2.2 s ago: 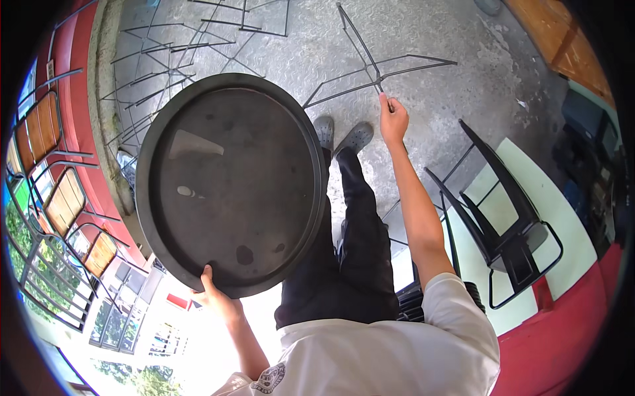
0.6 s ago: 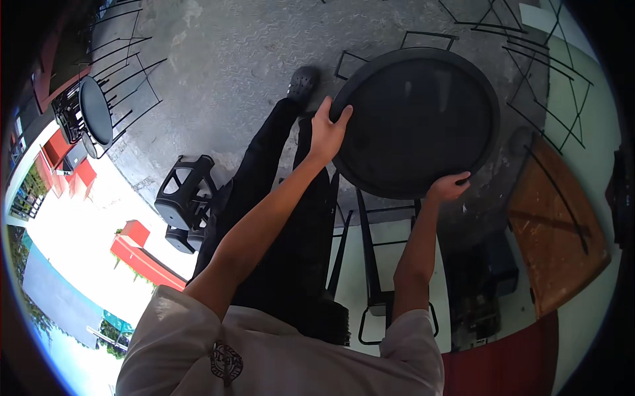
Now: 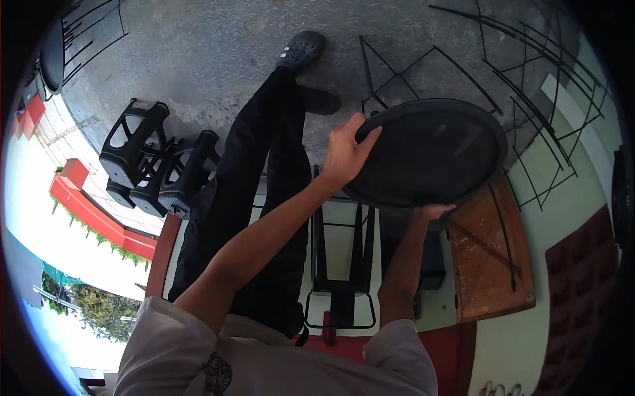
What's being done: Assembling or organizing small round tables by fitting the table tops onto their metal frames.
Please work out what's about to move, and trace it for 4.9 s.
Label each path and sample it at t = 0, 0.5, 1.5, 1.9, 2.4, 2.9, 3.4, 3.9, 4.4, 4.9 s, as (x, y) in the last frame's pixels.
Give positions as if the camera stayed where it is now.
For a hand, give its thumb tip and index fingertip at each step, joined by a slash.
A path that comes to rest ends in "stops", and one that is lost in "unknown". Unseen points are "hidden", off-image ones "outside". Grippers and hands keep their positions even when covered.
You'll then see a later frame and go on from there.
round black table top: (425, 153) (426, 147) (442, 152) (449, 147) (463, 151) (466, 147) (449, 152) (445, 158) (455, 191) (453, 188)
black metal cross-legged table frame: (397, 75) (397, 75) (397, 75) (435, 87) (437, 85) (438, 83) (436, 85) (443, 114) (434, 125) (432, 127)
left hand: (377, 130)/(364, 133) (379, 116)/(367, 115) (443, 93)/(441, 74) (484, 101)/(478, 105) (489, 106)/(478, 116) (491, 105)/(475, 111) (480, 129)/(491, 119) (475, 175)/(479, 166) (467, 174)/(467, 174) (463, 170)/(465, 174)
right hand: (456, 206)/(443, 202) (463, 204)/(448, 196) (467, 178)/(479, 181) (474, 131)/(489, 139) (475, 131)/(490, 142) (479, 123)/(491, 137) (459, 185)/(461, 193) (437, 179)/(427, 165) (449, 172)/(445, 165) (451, 167)/(448, 164)

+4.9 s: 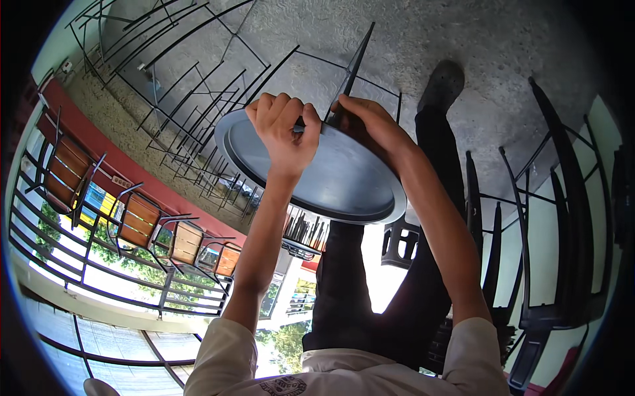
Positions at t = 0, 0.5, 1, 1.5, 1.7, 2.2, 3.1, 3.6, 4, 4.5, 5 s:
round black table top: (312, 166) (318, 163) (310, 157) (328, 180) (335, 197) (343, 205) (328, 198) (343, 200) (319, 158) (313, 156) (290, 178)
black metal cross-legged table frame: (347, 77) (356, 68) (358, 89) (388, 154) (397, 176) (386, 185) (375, 192) (385, 187) (397, 193) (348, 132) (312, 94)
left hand: (308, 107)/(300, 123) (320, 107)/(318, 105) (364, 172)/(348, 146) (372, 213)/(366, 185) (368, 214)/(362, 190) (350, 206)/(363, 204) (326, 213)/(328, 208) (347, 205)/(360, 204) (298, 197)/(276, 192) (270, 181)/(273, 170) (301, 169)/(313, 163)
right hand: (341, 97)/(332, 115) (346, 96)/(336, 117) (398, 158)/(398, 156) (388, 182)/(377, 167) (387, 182)/(373, 170) (380, 190)/(372, 187) (383, 192)/(376, 193) (383, 193)/(374, 189) (379, 209)/(399, 192) (391, 193)/(418, 191) (287, 174)/(271, 161)

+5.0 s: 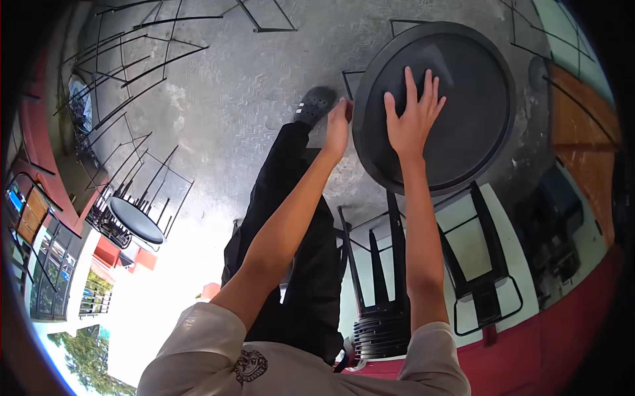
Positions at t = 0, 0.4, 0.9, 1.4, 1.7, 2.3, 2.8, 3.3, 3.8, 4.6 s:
round black table top: (434, 109) (416, 109) (401, 113) (400, 116) (400, 122) (402, 120) (430, 109) (431, 109) (425, 125) (212, 205)
black metal cross-legged table frame: (372, 54) (384, 71) (378, 73) (377, 73) (373, 77) (354, 82) (375, 69) (400, 25) (388, 31) hidden
left hand: (344, 101)/(362, 106) (366, 113)/(370, 114) (379, 117)/(384, 121) (383, 111)/(387, 115) (384, 109)/(391, 111) (370, 109)/(376, 124) (377, 111)/(366, 118) (367, 112)/(357, 117) (350, 132)/(339, 141) (223, 223)/(243, 217)
right hand: (393, 97)/(414, 74) (395, 87)/(416, 65) (393, 91)/(410, 83) (373, 115)/(392, 125) (378, 114)/(397, 128) (404, 100)/(418, 96) (438, 84)/(471, 53) (499, 105)/(503, 108) (496, 100)/(496, 108) (212, 126)/(247, 105)

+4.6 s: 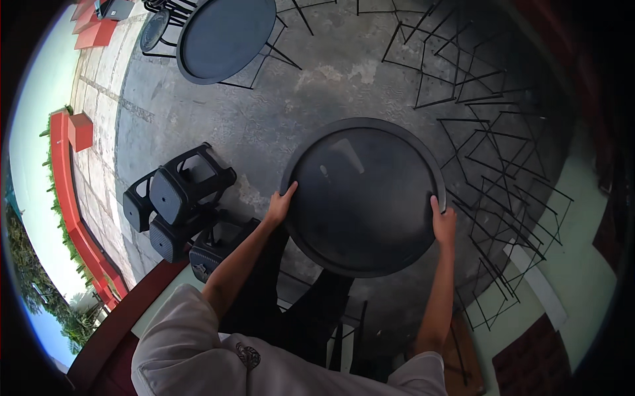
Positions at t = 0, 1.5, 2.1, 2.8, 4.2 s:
round black table top: (363, 197) (353, 107) stops
round black table top: hidden hidden (253, 384) (253, 384) outside
left hand: (298, 183)/(293, 193) (265, 183)/(258, 181) (239, 334)/(238, 329) (305, 376)/(317, 369) outside
right hand: (434, 198)/(437, 211) (341, 213)/(349, 218) (285, 249)/(306, 248) (230, 354)/(230, 347) (236, 385)/(261, 383)

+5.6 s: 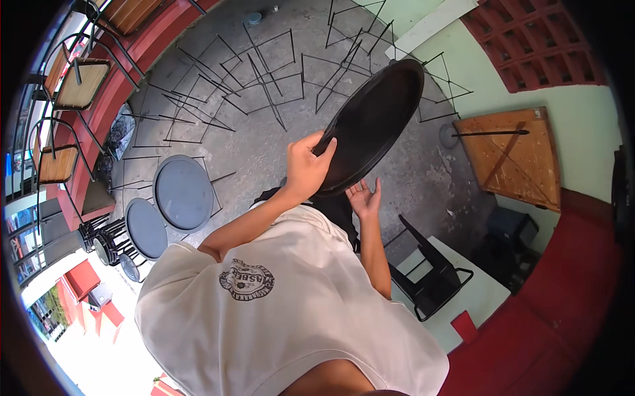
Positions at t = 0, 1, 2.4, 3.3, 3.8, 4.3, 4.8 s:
round black table top: (369, 127) (311, 175) (337, 268) (345, 249) (340, 252) (340, 251) (328, 258)
black metal cross-legged table frame: (342, 71) (340, 65) (320, 188) (291, 203) (290, 210) (290, 202) (290, 200)
left hand: (333, 141)/(326, 145) (318, 179)/(322, 188) (355, 284)/(353, 284) (363, 259)/(366, 255) (354, 262)/(358, 259) (353, 264)/(354, 262) (340, 269)/(341, 268)
right hand: (379, 179)/(358, 174) (331, 80)/(346, 73) (339, 178)/(342, 159) (302, 200)/(287, 179) (306, 201)/(292, 187) (303, 177)/(302, 168) (303, 167)/(310, 154)

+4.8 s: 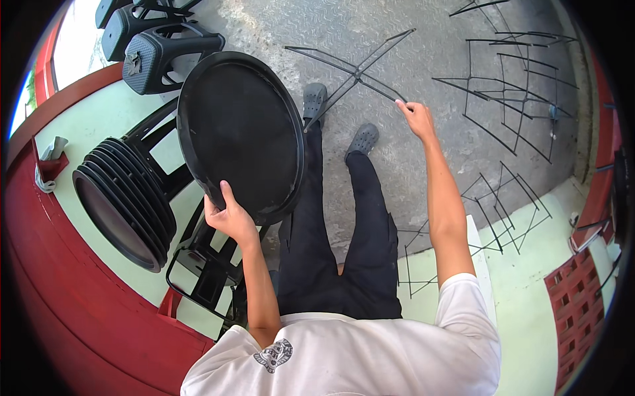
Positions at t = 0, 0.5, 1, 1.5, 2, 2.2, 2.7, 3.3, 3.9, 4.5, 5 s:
round black table top: (241, 137) (252, 128) (258, 131) (265, 135) (273, 131) (273, 128) (277, 122) (273, 108) (247, 78) (269, 86) (274, 82)
black metal cross-legged table frame: (356, 75) (355, 80) (362, 87) (366, 92) (377, 95) (377, 99) (380, 113) (384, 117) (382, 122) (378, 120) (377, 118)
left hand: (221, 181)/(224, 179) (232, 170)/(234, 169) unknown
right hand: (397, 103)/(411, 116) (392, 110)/(407, 129) (393, 120)/(402, 141) (395, 127)/(402, 148) (398, 133)/(414, 149) (395, 137)/(412, 153) (392, 150)/(400, 168) (393, 155)/(397, 166) (393, 157)/(396, 168) (389, 154)/(390, 165) (387, 155)/(387, 167)

